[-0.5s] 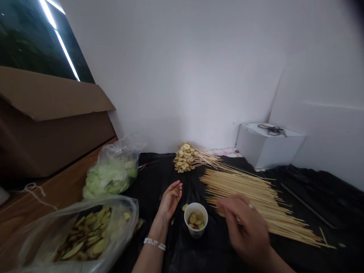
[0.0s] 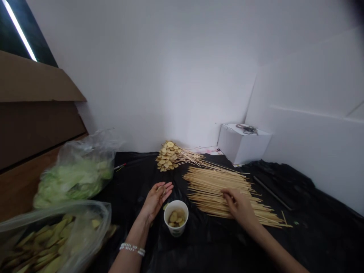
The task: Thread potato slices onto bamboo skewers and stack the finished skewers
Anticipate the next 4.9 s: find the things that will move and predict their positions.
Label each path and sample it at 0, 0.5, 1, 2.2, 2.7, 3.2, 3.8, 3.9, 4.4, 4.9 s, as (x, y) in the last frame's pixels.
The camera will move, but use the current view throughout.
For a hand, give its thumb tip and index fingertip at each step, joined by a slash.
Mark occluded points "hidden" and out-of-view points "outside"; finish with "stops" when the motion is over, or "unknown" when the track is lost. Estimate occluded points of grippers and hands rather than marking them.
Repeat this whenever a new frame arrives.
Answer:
white paper cup: (176, 218) (176, 218) (176, 218) (176, 218) (175, 219) (171, 210) (180, 211) (179, 212) (180, 206) (180, 206)
potato slice: (161, 190) (164, 192) (164, 193) (166, 191) hidden hidden (171, 190) (170, 190) (171, 184) (171, 181)
left hand: (166, 186)/(164, 184) (165, 186)/(167, 184) (165, 185)/(167, 185) (179, 220)/(180, 217) (171, 226)/(177, 224) (171, 208)/(173, 211) (176, 213)/(179, 213) (176, 213)/(178, 214) (173, 185)/(172, 186) (171, 183)/(170, 177)
right hand: (225, 193)/(220, 193) (208, 179)/(206, 182) (205, 181)/(202, 182) (201, 189)/(197, 190) (200, 190)/(197, 191) (191, 200)/(192, 186) (186, 217)/(186, 195) (186, 217)/(186, 195) (189, 215)/(188, 192) (198, 186)/(194, 187)

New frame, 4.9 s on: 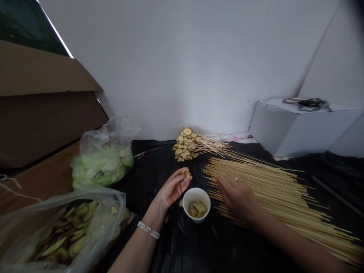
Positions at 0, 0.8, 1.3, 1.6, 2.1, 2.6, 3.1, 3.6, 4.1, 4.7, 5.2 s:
bamboo skewer: (233, 193) (228, 172) (218, 180) (216, 183) (218, 183) (218, 182) (216, 183) stops
right hand: (221, 185)/(216, 184) (218, 172)/(212, 166) (212, 181)/(201, 173) (206, 187)/(199, 178) (207, 186)/(200, 178) (207, 183)/(200, 177) (206, 186)/(200, 179) (207, 186)/(200, 179) (206, 186)/(200, 180) (205, 187)/(200, 181) (205, 187)/(201, 183)

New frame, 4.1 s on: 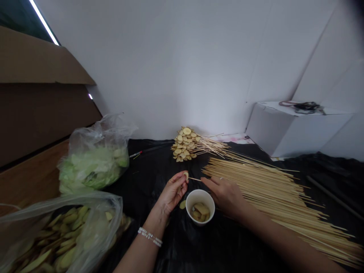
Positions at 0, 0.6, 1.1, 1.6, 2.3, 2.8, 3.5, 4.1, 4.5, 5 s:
bamboo skewer: (218, 185) (218, 186) (219, 187) (219, 188) (219, 190) (218, 189) (218, 192) (218, 190) (214, 192) (209, 189)
potato slice: (187, 175) (187, 175) (188, 175) (187, 174) (189, 175) (187, 174) (189, 175) (187, 174) (197, 178) (195, 178)
left hand: (187, 177)/(186, 173) (188, 177)/(186, 173) (190, 176)/(189, 174) (190, 175)/(187, 175) (190, 175)/(190, 176) (189, 174)/(188, 175) (193, 176)/(192, 177) (190, 175)/(188, 175) (200, 179)/(199, 182) (198, 179)/(197, 182)
right hand: (208, 188)/(202, 181) (207, 189)/(202, 182) (207, 188)/(202, 184) (209, 185)/(207, 189) (207, 184)/(205, 191) (208, 188)/(207, 191) (207, 186)/(206, 192) (208, 187)/(207, 190) (205, 185)/(205, 194) (204, 185)/(204, 194)

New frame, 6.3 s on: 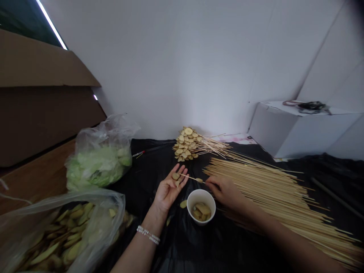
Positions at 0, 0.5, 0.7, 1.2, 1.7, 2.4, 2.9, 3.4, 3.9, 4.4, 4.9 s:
bamboo skewer: (209, 184) (211, 183) (211, 182) (211, 183) (211, 184) (211, 186) (211, 187) (211, 189) (211, 189) (210, 192) (211, 188)
potato slice: (176, 176) (177, 177) (179, 172) (180, 171) (179, 170) (181, 171) stops
left hand: (177, 187)/(178, 165) (180, 173)/(180, 171) (182, 173)/(182, 170) (178, 172)/(176, 171) (178, 172)/(177, 168) (180, 173)/(179, 169) (179, 172)/(180, 170) (182, 172)/(181, 172) (183, 173)/(183, 172) (185, 173)/(184, 173) (182, 171)/(183, 170)

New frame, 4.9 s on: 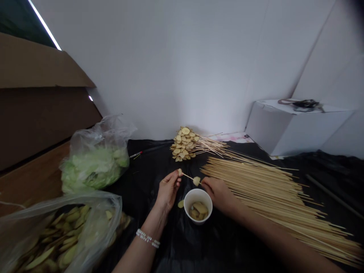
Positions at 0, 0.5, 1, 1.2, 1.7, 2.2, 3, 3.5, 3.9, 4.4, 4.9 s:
potato slice: (196, 181) (195, 183) (197, 182) (197, 180) (197, 181) (201, 176) (200, 176) (197, 180) stops
potato slice: (180, 172) (179, 173) (181, 173) (181, 172) (191, 177) (195, 174) (193, 174) (191, 179) (190, 181) stops
potato slice: (181, 204) (181, 204) (181, 204) (181, 204) (181, 204) (181, 204) (174, 183) (174, 174) stops
left hand: (180, 171)/(180, 170) (180, 173)/(178, 172) (182, 174)/(180, 172) (182, 173)/(180, 172) (194, 178)/(193, 179) (191, 187)/(189, 187) (179, 178)/(176, 179) (176, 174)/(176, 171) stops

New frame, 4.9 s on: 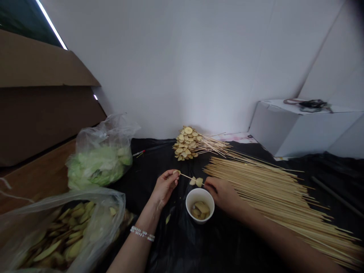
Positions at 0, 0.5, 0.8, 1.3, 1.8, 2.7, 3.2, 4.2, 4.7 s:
potato slice: (176, 173) (178, 174) (178, 174) (178, 173) (179, 173) (180, 174) (180, 173) (185, 174) (187, 176)
left hand: (180, 173)/(177, 171) (182, 174)/(179, 173) (181, 174)/(179, 173) (180, 173)/(177, 172) (181, 174)/(178, 173) (185, 174)/(180, 175) (185, 174)/(180, 174) (189, 174)/(188, 175) (187, 171)/(191, 177)

